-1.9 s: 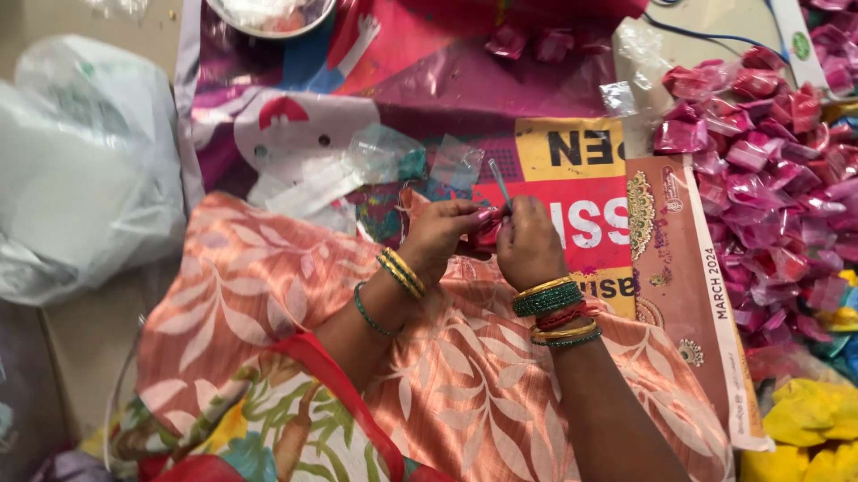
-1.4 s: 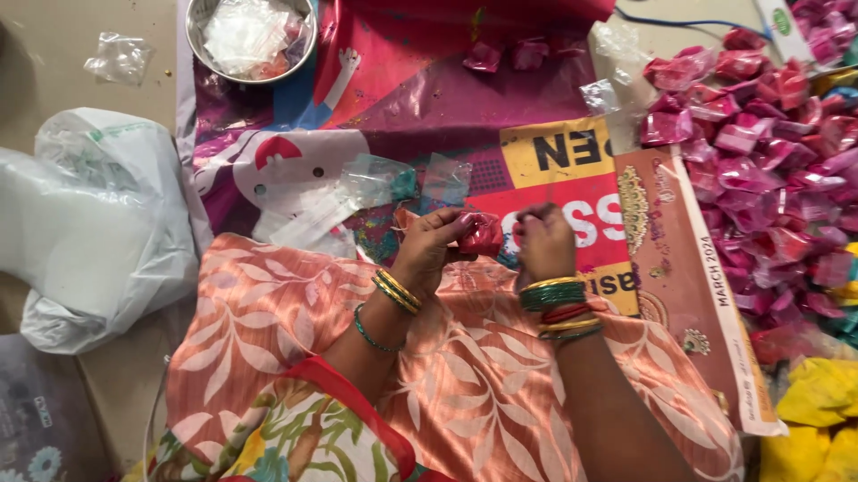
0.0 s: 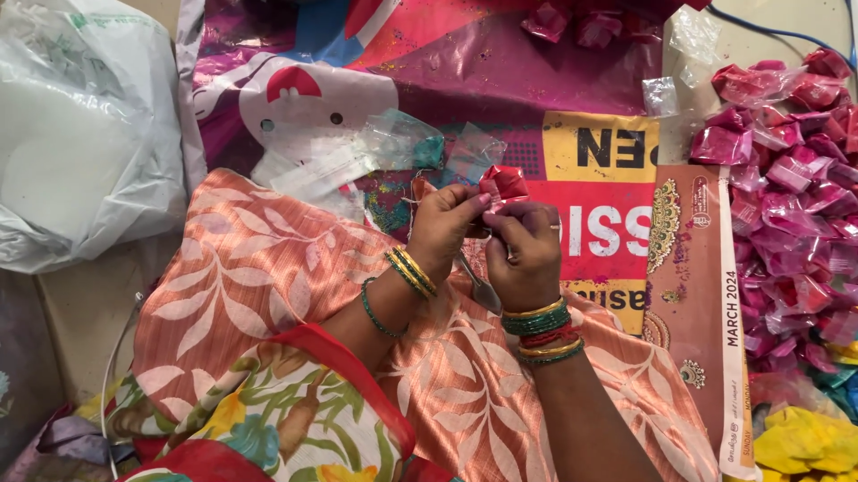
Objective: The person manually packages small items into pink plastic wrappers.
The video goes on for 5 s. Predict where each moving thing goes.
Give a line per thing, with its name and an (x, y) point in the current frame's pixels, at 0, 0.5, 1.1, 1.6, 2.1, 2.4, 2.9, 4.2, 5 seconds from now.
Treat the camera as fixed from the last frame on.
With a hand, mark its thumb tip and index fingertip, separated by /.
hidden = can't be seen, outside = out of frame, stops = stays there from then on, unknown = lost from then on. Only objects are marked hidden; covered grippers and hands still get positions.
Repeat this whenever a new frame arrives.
small red powder packet: (503, 187) (513, 223) (509, 215) (503, 217) (498, 212) (503, 216) (508, 219) (510, 223) (517, 213)
left hand: (483, 196)/(491, 195) (493, 214)/(498, 207) (499, 204)/(502, 194) (499, 204)/(499, 202) (501, 207)/(503, 206) (505, 209)/(505, 209) (502, 209)/(506, 209) (508, 198)/(514, 198) (508, 203)/(505, 190)
right hand: (499, 236)/(490, 216) (517, 216)/(520, 189) (524, 206)/(532, 198) (511, 211)/(515, 206) (507, 214)/(514, 214) (512, 216)/(521, 211) (523, 214)/(536, 203) (536, 205)/(530, 202) (543, 205)/(539, 201)

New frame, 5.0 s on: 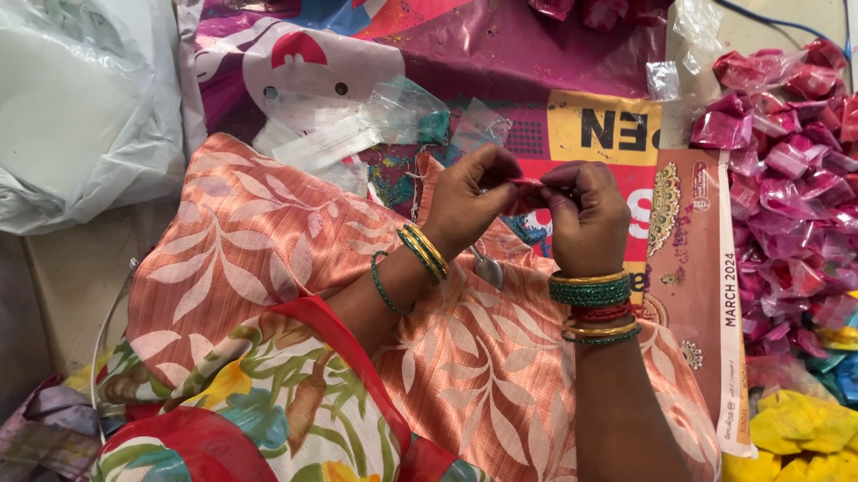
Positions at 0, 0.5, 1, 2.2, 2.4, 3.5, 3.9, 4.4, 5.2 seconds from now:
small red powder packet: (527, 195) (524, 174) (514, 190) (532, 212) (527, 223) (521, 197) stops
left hand: (518, 187)/(516, 173) (519, 181)/(516, 186) (515, 188)/(518, 185) (528, 213)/(536, 213) (524, 212)/(533, 214) (518, 175)/(523, 175) (516, 180)/(520, 177) (518, 186)/(518, 182) (508, 175)/(511, 173)
right hand: (555, 188)/(551, 183) (542, 195)/(535, 183) (529, 191)/(532, 187) (560, 198)/(559, 156) (541, 213)/(534, 180) (543, 189)/(546, 178) (537, 187)/(541, 182) (534, 193)/(539, 193) (576, 210)/(573, 205)

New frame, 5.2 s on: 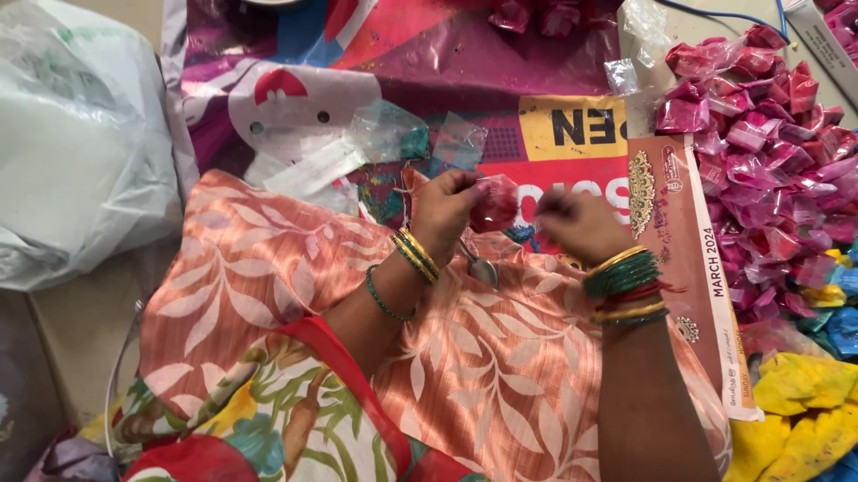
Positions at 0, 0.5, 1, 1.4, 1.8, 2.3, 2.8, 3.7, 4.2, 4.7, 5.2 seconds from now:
small red powder packet: (493, 204) (503, 207) (502, 216) (506, 225) (611, 133) hidden hidden hidden hidden hidden hidden
small red powder packet: (599, 17) (599, 17) (599, 17) (599, 17) (599, 17) (605, 29) (577, 114) (487, 182) (492, 194) (490, 215) (504, 205)
metal spoon: (477, 265) (477, 265) (477, 265) (477, 265) (477, 265) (477, 265) (477, 265) (502, 231) (535, 232) (534, 244) (548, 191)
left hand: (484, 183)/(487, 181) (495, 200)/(498, 183) (508, 238)/(508, 215) (503, 236)/(503, 219) (496, 206)/(478, 171) (493, 193)/(483, 177) (500, 186)/(492, 167) (471, 165)/(482, 160) (482, 167)/(494, 174) (471, 152)/(512, 174) (492, 184)/(498, 182)
right hand: (550, 207)/(547, 203) (509, 219)/(505, 195) (509, 229)/(512, 196) (522, 241)/(535, 228) (648, 121)/(634, 122) (600, 90)/(600, 60) (606, 131)/(603, 112) (499, 227)/(504, 219) (517, 196)/(523, 184) (513, 195)/(510, 185) (531, 183)/(531, 187)

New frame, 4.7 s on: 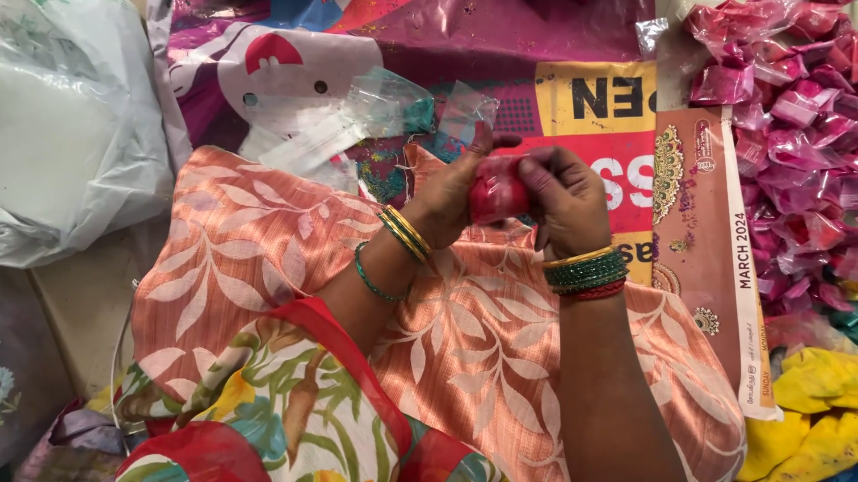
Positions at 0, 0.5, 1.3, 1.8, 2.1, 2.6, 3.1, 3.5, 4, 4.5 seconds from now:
small red powder packet: (499, 190) (514, 179) (494, 169) (489, 170) (490, 171) (493, 175) (492, 180) (492, 178) (493, 180) (486, 178)
metal spoon: (544, 228) (566, 167) (523, 184) (508, 182) (508, 185) (506, 183) (505, 184) (502, 183) stops
left hand: (481, 119)/(526, 145) (503, 155)/(510, 152) (484, 149)/(493, 149) (480, 149)/(487, 149) (483, 151)/(488, 151) (488, 155)/(495, 157) (486, 156)/(493, 159) (487, 156)/(495, 158) (488, 158)/(495, 159) (482, 162)/(488, 162)
right hand: (525, 169)/(522, 158) (546, 155)/(546, 159) (523, 180)/(517, 182) (506, 177)/(517, 175) (514, 191)/(514, 191) (507, 178)/(512, 193) (507, 178)/(511, 192) (506, 176)/(512, 188) (508, 176)/(511, 184) (498, 178)/(500, 170)

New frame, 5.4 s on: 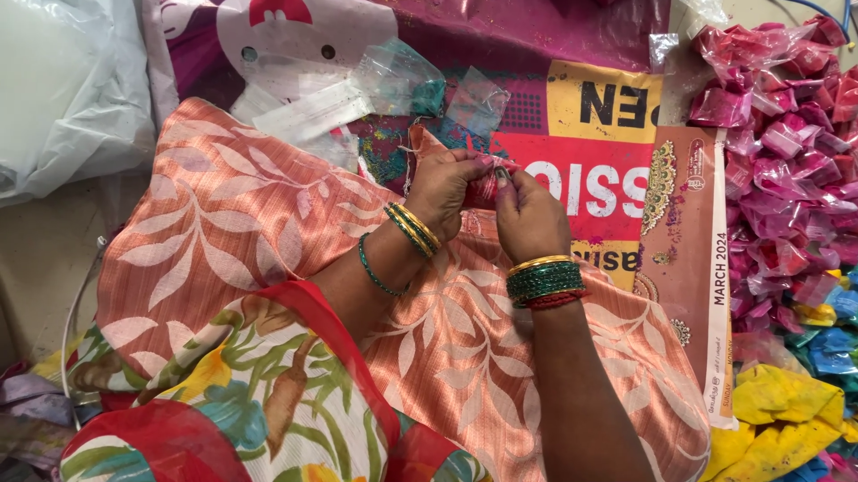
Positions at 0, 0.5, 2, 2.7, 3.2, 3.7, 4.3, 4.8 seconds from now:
small red powder packet: (487, 182) (493, 179) (507, 196) (508, 194) (510, 195) (503, 187) (512, 198) (506, 194)
metal spoon: (504, 185) (508, 185) (546, 205) (548, 210) (549, 204) (557, 203) (584, 199) (556, 198)
left hand: (486, 157)/(491, 157) (494, 154)/(501, 155) (502, 175)/(503, 170) (502, 173)/(503, 168) (506, 172)/(502, 169) (507, 163)/(511, 166) (509, 171)/(510, 172) (510, 168)/(512, 174)
right hand: (503, 181)/(505, 171) (501, 188)/(501, 174) (527, 181)/(528, 183) (526, 178)/(529, 180) (519, 180)/(521, 180) (537, 172)/(534, 171) (540, 176)/(556, 163) (525, 182)/(527, 177)

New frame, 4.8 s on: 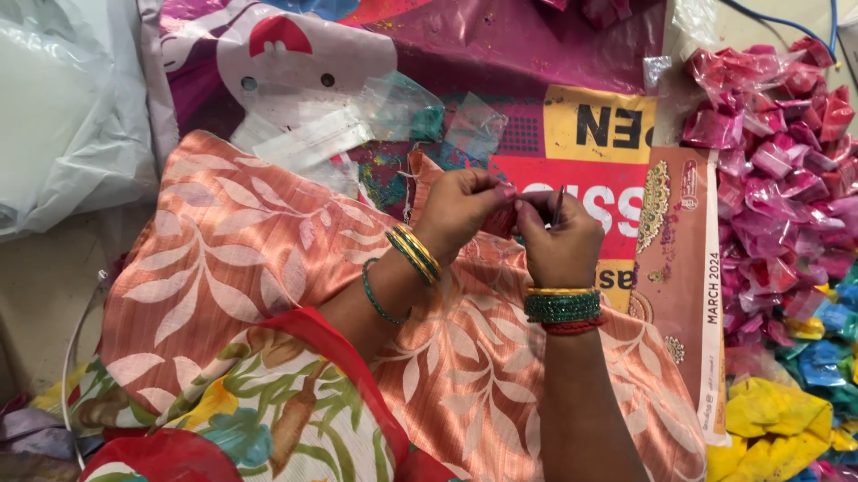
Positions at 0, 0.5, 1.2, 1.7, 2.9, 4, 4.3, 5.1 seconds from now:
small red powder packet: (504, 213) (509, 205) (501, 207) (497, 210) (492, 201) (500, 224) (497, 263) (507, 254)
metal spoon: (554, 218) (527, 207) (526, 211) (544, 207) (515, 202) (544, 242) (546, 292) (556, 254)
left hand: (508, 187)/(510, 192) (507, 189)/(504, 192) (507, 187)/(506, 192) (505, 184)/(505, 189) (497, 184)/(501, 184) (501, 197)/(508, 196) (504, 236)/(508, 222) (480, 269)/(478, 258)
right hand: (523, 202)/(525, 197) (518, 196)/(521, 193) (512, 200)/(518, 198) (514, 197)/(512, 196) (512, 194)/(517, 189) (530, 204)/(521, 222) (519, 262)/(525, 256) (526, 234)/(531, 232)

